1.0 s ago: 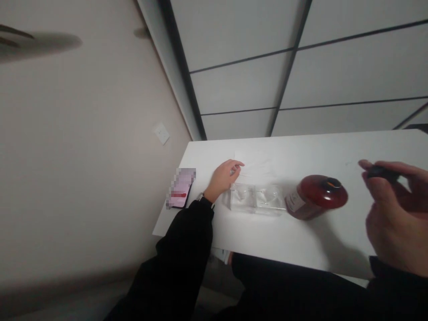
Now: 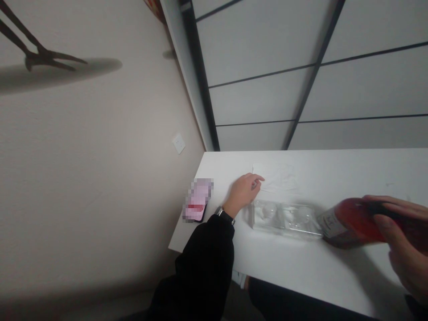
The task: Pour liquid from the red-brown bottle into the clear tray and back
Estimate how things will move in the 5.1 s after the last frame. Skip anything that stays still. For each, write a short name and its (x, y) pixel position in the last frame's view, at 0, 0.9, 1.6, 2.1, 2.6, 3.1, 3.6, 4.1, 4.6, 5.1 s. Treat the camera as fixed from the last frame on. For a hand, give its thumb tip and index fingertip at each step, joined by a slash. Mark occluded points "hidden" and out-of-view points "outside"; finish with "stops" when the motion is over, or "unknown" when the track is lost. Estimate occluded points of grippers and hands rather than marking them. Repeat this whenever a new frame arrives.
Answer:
black bottle cap: (384, 208) (378, 209) (379, 207) (371, 206) stops
white dispenser pump: (265, 212) (265, 212) (265, 212) (265, 212) (265, 212) (266, 205) (267, 204) (267, 202) (265, 203) (265, 191)
left hand: (259, 184)/(265, 182) (255, 180)/(262, 180) (258, 177)/(259, 177) (243, 199)/(256, 180) (276, 227)/(271, 202) (277, 228)/(268, 204) (275, 227)/(266, 200) (274, 227)/(264, 199) (272, 226)/(262, 201) (270, 203)/(263, 176)

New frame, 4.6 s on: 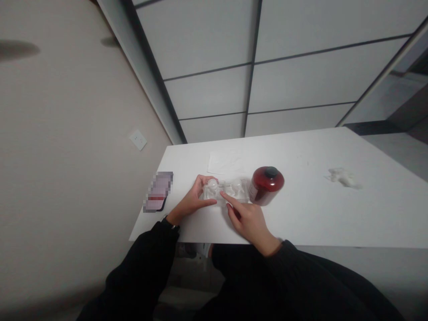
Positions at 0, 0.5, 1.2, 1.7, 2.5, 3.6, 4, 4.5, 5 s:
white dispenser pump: (212, 185) (207, 174) (208, 170) (211, 155) (210, 161) (215, 157) stops
left hand: (216, 202)/(211, 183) (210, 183)/(205, 162) (211, 177)/(208, 162) (212, 153)/(211, 146) (215, 164)/(216, 156) (217, 176)/(218, 173) (219, 175)/(217, 176) (220, 173)/(220, 171) (233, 172)/(232, 174)

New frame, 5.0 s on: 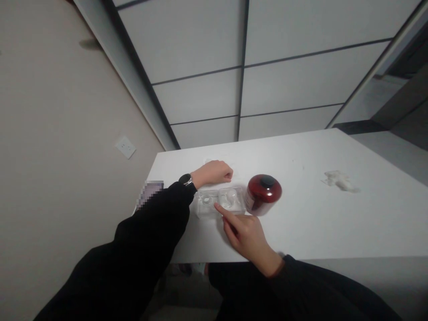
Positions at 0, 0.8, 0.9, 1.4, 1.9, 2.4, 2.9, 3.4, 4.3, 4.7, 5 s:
white dispenser pump: (231, 195) (231, 195) (231, 195) (230, 196) (230, 196) (231, 195) (231, 196) (230, 192) (231, 182) (228, 180) (229, 179)
left hand: (228, 180)/(227, 181) (228, 181)/(228, 183) (228, 179)/(228, 181) (232, 199)/(244, 197) (230, 199)/(241, 196) (238, 205)/(238, 182) (239, 211)/(245, 169) (242, 205)/(246, 168) (236, 189)/(241, 179) stops

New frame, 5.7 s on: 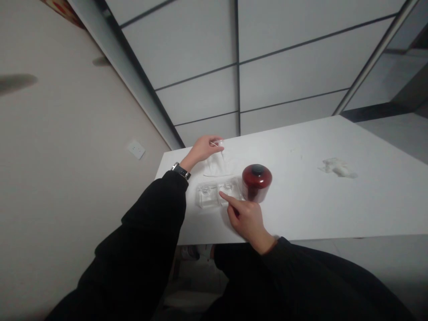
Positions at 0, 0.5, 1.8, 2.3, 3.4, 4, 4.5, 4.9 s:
black bottle cap: (258, 169) (258, 169) (257, 170) (257, 170) (259, 167) (259, 167) (257, 165) (278, 154)
white dispenser pump: (219, 146) (221, 158) stops
left hand: (223, 149)/(223, 141) (223, 154)/(223, 146) (204, 167)/(223, 178) (200, 165)/(221, 175) (205, 167)/(221, 181) (202, 167)/(225, 179) (205, 170)/(225, 181) (205, 169)/(226, 181)
right hand: (232, 205)/(219, 193) (231, 206)/(218, 194) (253, 169)/(257, 168) (249, 173)/(258, 166) (251, 171)/(253, 167) (249, 172)/(257, 164) (253, 166)/(254, 164) (272, 157)/(275, 148)

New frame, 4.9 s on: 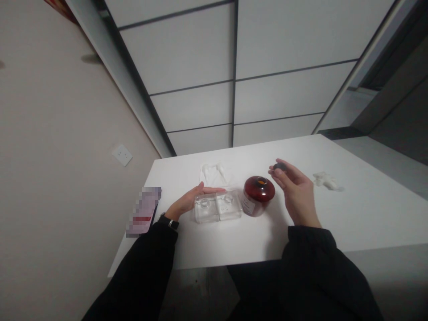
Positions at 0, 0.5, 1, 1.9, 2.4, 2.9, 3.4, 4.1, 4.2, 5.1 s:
red-brown bottle: (257, 196) (257, 196) (257, 196) (257, 196) (257, 196) (255, 197) (261, 203) (262, 210) (262, 210) (267, 226)
black bottle cap: (280, 168) (260, 174) (249, 177) (245, 180) (248, 180) stops
left hand: (204, 180)/(225, 193) (204, 181)/(225, 193) (205, 181)/(225, 193) (205, 182)/(225, 193) (205, 182)/(225, 193) (208, 185)/(223, 193) (213, 193)/(223, 194) (213, 193)/(223, 193) (213, 193)/(223, 193) (212, 222)/(204, 197)
right hand: (273, 170)/(274, 161) (259, 178)/(256, 174) (254, 181)/(249, 177) (252, 184)/(247, 180) (257, 175)/(254, 173) (261, 191)/(244, 174) (262, 202)/(248, 186) (267, 212)/(247, 195) (266, 211)/(246, 195) (279, 236)/(252, 212)

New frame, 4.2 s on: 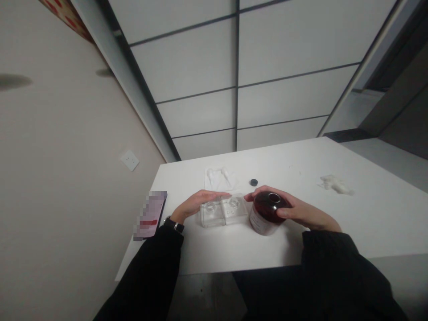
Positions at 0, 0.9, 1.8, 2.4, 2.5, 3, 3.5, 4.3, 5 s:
red-brown bottle: (269, 213) (274, 230) (269, 236) (249, 233) (248, 232) (241, 231) stops
clear square container: (212, 214) (211, 213) (212, 211) (211, 210) (210, 210) (201, 216) (209, 225) stops
left hand: (219, 196)/(229, 197) (217, 225)/(209, 200) (218, 222)/(211, 199) (217, 222)/(208, 199) (217, 222)/(209, 200) (208, 233)/(195, 190) (216, 241)/(208, 189) (219, 244)/(220, 198) (218, 241)/(222, 199)
right hand: (272, 214)/(251, 198) (287, 239)/(259, 215) (278, 249)/(250, 223) (252, 247)/(230, 219) (252, 244)/(230, 218) (244, 240)/(225, 219) (238, 240)/(221, 216) stops

